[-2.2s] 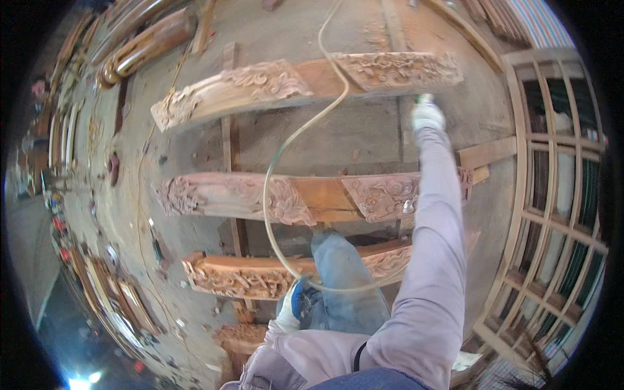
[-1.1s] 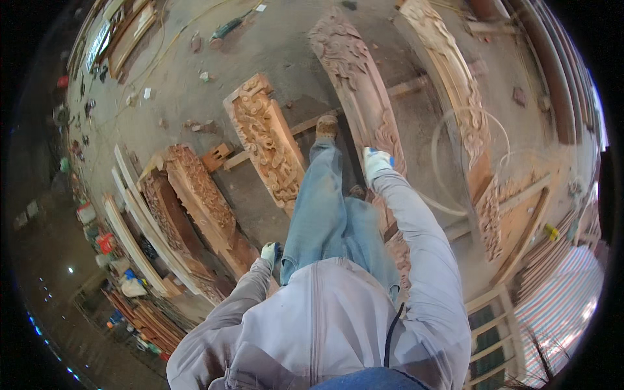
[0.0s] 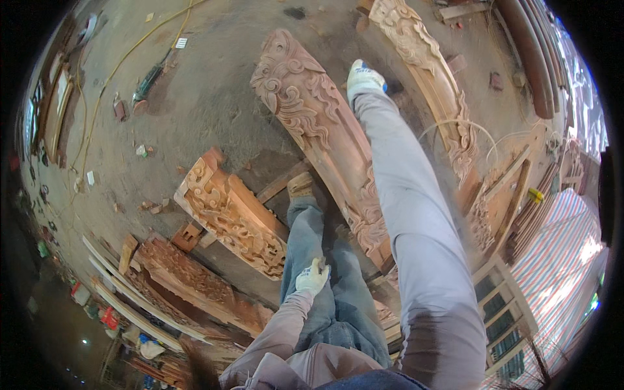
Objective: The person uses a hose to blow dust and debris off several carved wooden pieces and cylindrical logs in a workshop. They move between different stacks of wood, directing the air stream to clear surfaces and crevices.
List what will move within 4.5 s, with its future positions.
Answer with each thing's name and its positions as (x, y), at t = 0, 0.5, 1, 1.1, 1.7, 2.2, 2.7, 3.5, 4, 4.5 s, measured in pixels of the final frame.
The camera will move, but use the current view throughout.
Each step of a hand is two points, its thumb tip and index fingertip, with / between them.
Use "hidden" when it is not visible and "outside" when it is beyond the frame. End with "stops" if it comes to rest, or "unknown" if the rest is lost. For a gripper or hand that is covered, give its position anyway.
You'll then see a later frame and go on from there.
green air blow gun: (357, 64) (421, 187) (346, 31) (347, 35) (449, 159) (460, 294) (429, 354) (475, 268) (463, 239) (460, 246)
translucent air hose: (449, 122) (460, 144) (497, 128) (500, 120) (497, 154) (459, 254) (476, 296) (594, 188) (590, 182) (565, 222)
left hand: (328, 268)/(319, 262) (321, 261)/(314, 256) (315, 255)/(305, 247) (317, 252)/(308, 244) (257, 258)/(254, 253) (328, 255)/(326, 245) (478, 315)/(473, 323) unknown
right hand: (358, 73)/(360, 71) (415, 183)/(420, 187) (342, 35)/(350, 47) (346, 41)/(351, 48) (453, 165)/(446, 164) (462, 292)/(459, 291) (434, 359)/(434, 352) (477, 266)/(474, 264) (463, 241)/(464, 240) (459, 248)/(460, 248)

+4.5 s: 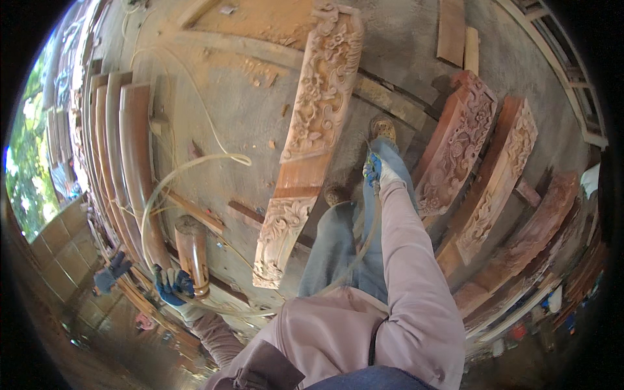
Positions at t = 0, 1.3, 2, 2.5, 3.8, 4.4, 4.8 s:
green air blow gun: (371, 161) (393, 80) (382, 81) (382, 98) (321, 60) (341, 58) (362, 38)
translucent air hose: (148, 205) (166, 114) (144, 182) (203, 154) (207, 187) (213, 212) (255, 207)
left hand: (155, 273)/(160, 278) (165, 229)/(171, 221) (174, 284)/(177, 273) (214, 241)/(220, 234) (238, 263)/(245, 259) (255, 281)/(256, 276) (280, 251)/(284, 241)
right hand: (378, 151)/(375, 160) (393, 73)/(392, 83) (375, 78)/(374, 85) (380, 90)/(382, 100) (314, 59)/(317, 66) (337, 49)/(343, 57) (362, 37)/(371, 31)

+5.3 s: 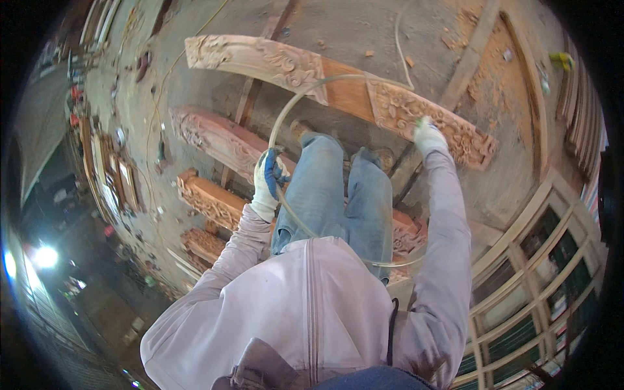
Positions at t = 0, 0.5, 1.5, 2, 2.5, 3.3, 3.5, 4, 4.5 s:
green air blow gun: (419, 124) (286, 90) (230, 64) (164, 59) (171, 49) (162, 44) (175, 39) (161, 32) (153, 29)
translucent air hose: (285, 111) (226, 113) (210, 85) (181, 79) (178, 80) (149, 64) (153, 67) (143, 62) (136, 51)
left hand: (271, 152)/(280, 152) (223, 145)/(227, 149) (205, 109)/(213, 106) (200, 97)/(206, 99) (177, 101)/(184, 103) (131, 86)/(140, 82) (130, 87)/(138, 83) (128, 82)/(135, 77) (121, 64)/(129, 59)
right hand: (420, 126)/(424, 126) (289, 96)/(293, 87) (231, 59)/(237, 57) (162, 54)/(167, 49) (169, 51)/(174, 46) (158, 45)/(165, 40) (170, 40)/(179, 33) (158, 35)/(165, 32) (150, 30)/(157, 29)

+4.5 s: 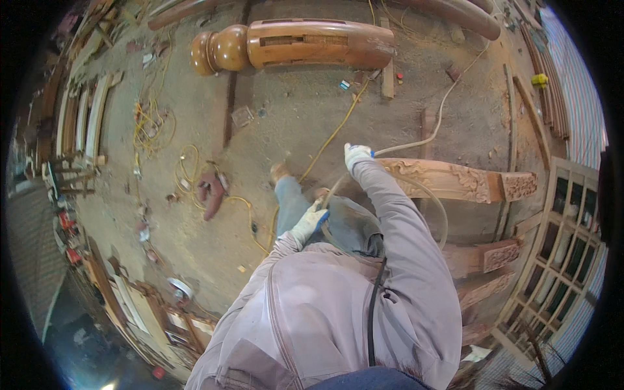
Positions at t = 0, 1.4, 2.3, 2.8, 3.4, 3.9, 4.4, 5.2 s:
green air blow gun: (348, 147) (401, 3) (459, 27) (464, 67) (450, 136) (495, 149) (516, 122) (533, 155)
translucent air hose: (336, 185) (386, 46) (383, 6) (412, 12) hidden hidden hidden hidden
left hand: (327, 211)/(325, 199) (368, 59)/(362, 53) (355, 11)/(348, 9) outside unknown
right hand: (349, 148)/(352, 148) (403, 4)/(401, 8) (459, 26)/(460, 30) (464, 62)/(462, 67) (457, 138)/(455, 135) (500, 154)/(498, 151) (519, 127)/(517, 122) (535, 156)/(534, 155)

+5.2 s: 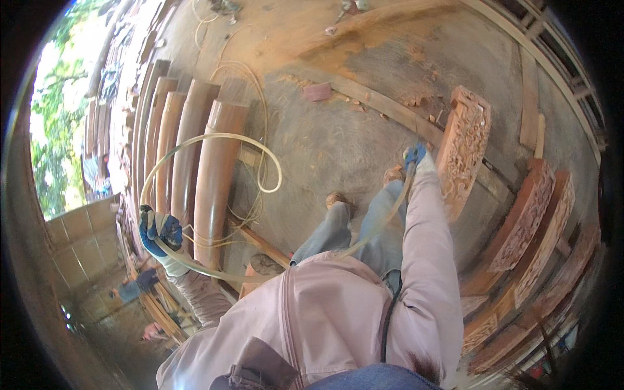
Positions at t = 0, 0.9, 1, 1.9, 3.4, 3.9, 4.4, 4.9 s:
green air blow gun: (412, 154) (398, 152) (398, 151) (406, 96) (456, 98) (358, 76) (289, 101) hidden
translucent air hose: (164, 158) (158, 209) (158, 209) (159, 124) (179, 120) (227, 201) (310, 246) (316, 243)
left hand: (145, 217)/(148, 222) (149, 276)/(153, 282) (149, 275)/(152, 280) (139, 155)/(142, 161) (162, 131)/(164, 122) (222, 226)/(227, 215) (310, 262)/(315, 256) (329, 278)/(331, 272)
right hand: (417, 143)/(413, 151) (398, 137)/(392, 144) (399, 137)/(393, 144) (403, 84)/(403, 90) (449, 99)/(452, 94) (352, 81)/(356, 82) (291, 104)/(295, 99) (287, 199)/(291, 196)

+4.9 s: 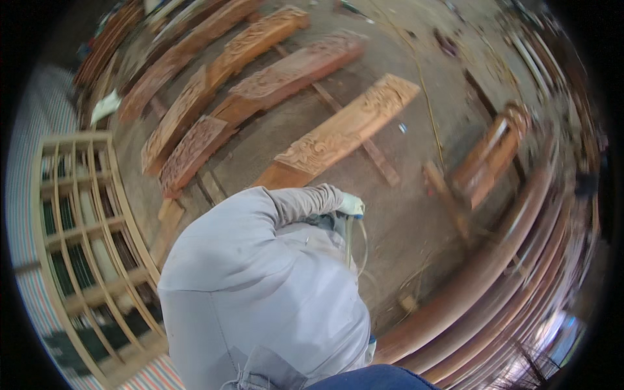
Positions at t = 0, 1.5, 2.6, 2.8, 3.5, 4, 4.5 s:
translucent air hose: (364, 244) hidden (432, 2) (434, 7) outside outside outside
left hand: (359, 217)/(358, 217) (369, 222)/(367, 230) (434, 10)/(428, 11) (419, 32)/(413, 33) outside outside outside
right hand: (371, 286)/(369, 284) (448, 118)/(446, 122) outside outside outside outside outside

